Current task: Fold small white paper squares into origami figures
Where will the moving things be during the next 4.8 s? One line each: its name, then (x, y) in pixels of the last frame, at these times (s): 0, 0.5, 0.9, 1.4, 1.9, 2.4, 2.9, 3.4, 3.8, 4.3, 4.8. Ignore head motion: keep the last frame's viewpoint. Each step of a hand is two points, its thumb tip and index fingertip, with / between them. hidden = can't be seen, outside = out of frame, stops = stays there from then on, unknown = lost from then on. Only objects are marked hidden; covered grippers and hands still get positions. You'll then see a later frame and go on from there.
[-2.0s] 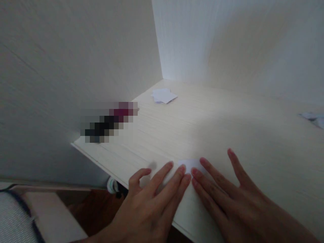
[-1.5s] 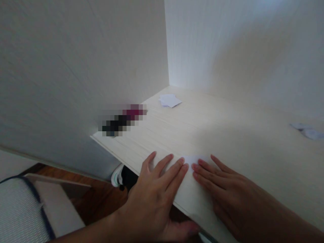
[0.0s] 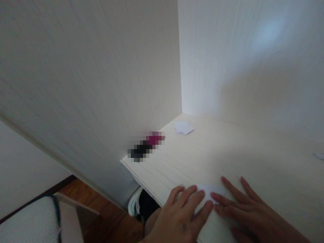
small folded white paper: (208, 193) (208, 193) (208, 193) (208, 193) (208, 193) (212, 197) (212, 184) (216, 192) (227, 191) (232, 186) (230, 186)
left hand: (207, 232)/(213, 205) outside/(215, 205) outside/(217, 209) outside/(218, 209) outside/(219, 210) (221, 238)/(221, 212) (213, 192)/(214, 189) (221, 202)/(214, 189) (229, 198)/(227, 183) (236, 195)/(222, 179) (236, 196)/(225, 177)
right hand: (240, 224)/(213, 206) (236, 231)/(210, 207) (241, 228)/(216, 200) (242, 229)/(217, 193) (240, 233)/(216, 192) (237, 198)/(230, 179) (234, 198)/(229, 178) (233, 200)/(230, 177) (237, 200)/(235, 199) (244, 196)/(235, 180) (246, 198)/(233, 187)

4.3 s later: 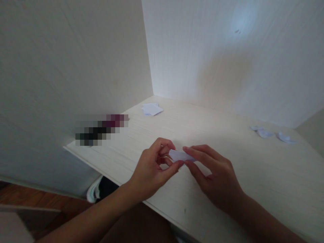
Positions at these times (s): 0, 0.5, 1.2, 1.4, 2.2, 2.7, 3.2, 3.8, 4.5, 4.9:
left hand: (183, 163)/(174, 151) (183, 164)/(176, 149) (182, 163)/(177, 146) (181, 162)/(176, 148) (182, 159)/(183, 160) (183, 163)/(173, 150) (183, 164)/(176, 147) (180, 165)/(185, 164) (181, 164)/(183, 157) (181, 164)/(183, 159)
right hand: (190, 163)/(182, 151) (191, 164)/(180, 156) (187, 164)/(186, 157) (187, 163)/(186, 160) (190, 166)/(181, 160) (187, 162)/(192, 153) (189, 164)/(192, 159) (190, 165)/(185, 163) (186, 164)/(184, 157) (186, 164)/(183, 156)

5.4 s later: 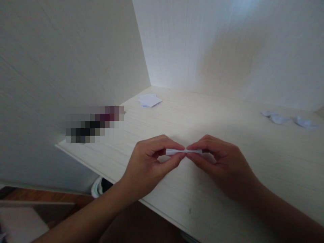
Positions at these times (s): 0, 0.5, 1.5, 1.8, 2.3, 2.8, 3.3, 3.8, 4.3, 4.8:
small folded white paper: (184, 152) (184, 150) (184, 152) (185, 152) (187, 150) (186, 150) (188, 153) (186, 154) (187, 157) (190, 156)
left hand: (183, 156)/(186, 153) (185, 154)/(188, 148) (186, 153)/(188, 152) (186, 153)/(188, 153) (186, 151)/(184, 148) (185, 151)/(185, 151) (185, 153)/(188, 152) (184, 153)/(186, 156) (185, 155)/(184, 160) (192, 155)/(190, 158)
right hand: (188, 155)/(186, 154) (190, 152)/(193, 140) (188, 152)/(189, 153) (187, 152)/(188, 154) (189, 150)/(191, 153) (189, 151)/(190, 154) (192, 154)/(187, 157) (191, 155)/(188, 159) (191, 155)/(189, 163) (195, 152)/(193, 159)

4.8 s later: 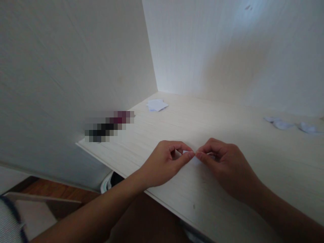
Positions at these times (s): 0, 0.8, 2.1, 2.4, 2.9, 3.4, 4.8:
small folded white paper: (194, 156) (193, 155) (194, 156) (193, 155) (195, 152) (195, 148) (193, 151)
left hand: (196, 155)/(193, 159) (192, 153)/(191, 158) (192, 154)/(191, 158) (191, 154)/(186, 159) (195, 153)/(191, 159) (199, 155)/(191, 159) (196, 153)/(187, 138)
right hand: (198, 153)/(197, 160) (199, 153)/(198, 158) (198, 155)/(197, 159) (201, 155)/(199, 159) (201, 152)/(202, 158) (202, 148)/(202, 156) (196, 152)/(196, 160)

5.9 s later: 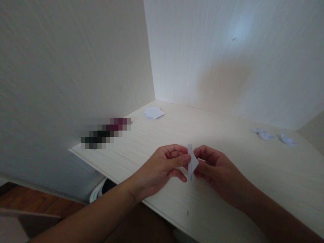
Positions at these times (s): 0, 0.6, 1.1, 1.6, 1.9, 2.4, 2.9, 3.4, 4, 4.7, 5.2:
small folded white paper: (192, 161) (190, 151) (192, 150) (192, 150) (193, 152) (192, 156) (191, 169) (192, 171) (195, 167) (195, 167) (198, 170)
left hand: (192, 157)/(190, 155) (191, 153)/(185, 149) (192, 155)/(186, 149) (191, 153)/(187, 151) (193, 155)/(191, 156) (192, 156)/(191, 161) (190, 169)/(192, 170) (190, 170)/(195, 172) (192, 163)/(191, 163) (192, 165)/(193, 161) (197, 169)/(195, 162)
right hand: (192, 164)/(192, 161) (192, 157)/(193, 156) (194, 155)/(194, 155) (192, 157)/(193, 157) (191, 160)/(191, 157) (202, 149)/(194, 153) (193, 176)/(192, 166) (196, 175)/(195, 175) (199, 169)/(199, 165) (199, 169)/(201, 164) (202, 168)/(205, 164)

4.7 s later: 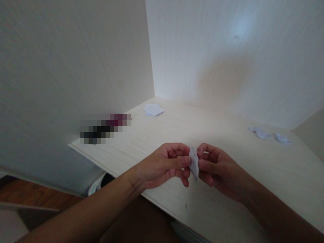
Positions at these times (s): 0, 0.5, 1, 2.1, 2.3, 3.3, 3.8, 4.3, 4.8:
left hand: (191, 161)/(192, 157) (196, 164)/(194, 157) (199, 164)/(197, 161) (196, 164)/(194, 159) (196, 166)/(193, 154) (195, 159)/(194, 159) (195, 162)/(194, 164) (194, 163)/(195, 165) (194, 161)/(193, 163)
right hand: (198, 164)/(200, 160) (201, 163)/(204, 160) (204, 161)/(206, 156) (204, 168)/(204, 159) (200, 168)/(199, 158) (196, 155)/(195, 162) (194, 156)/(195, 165) stops

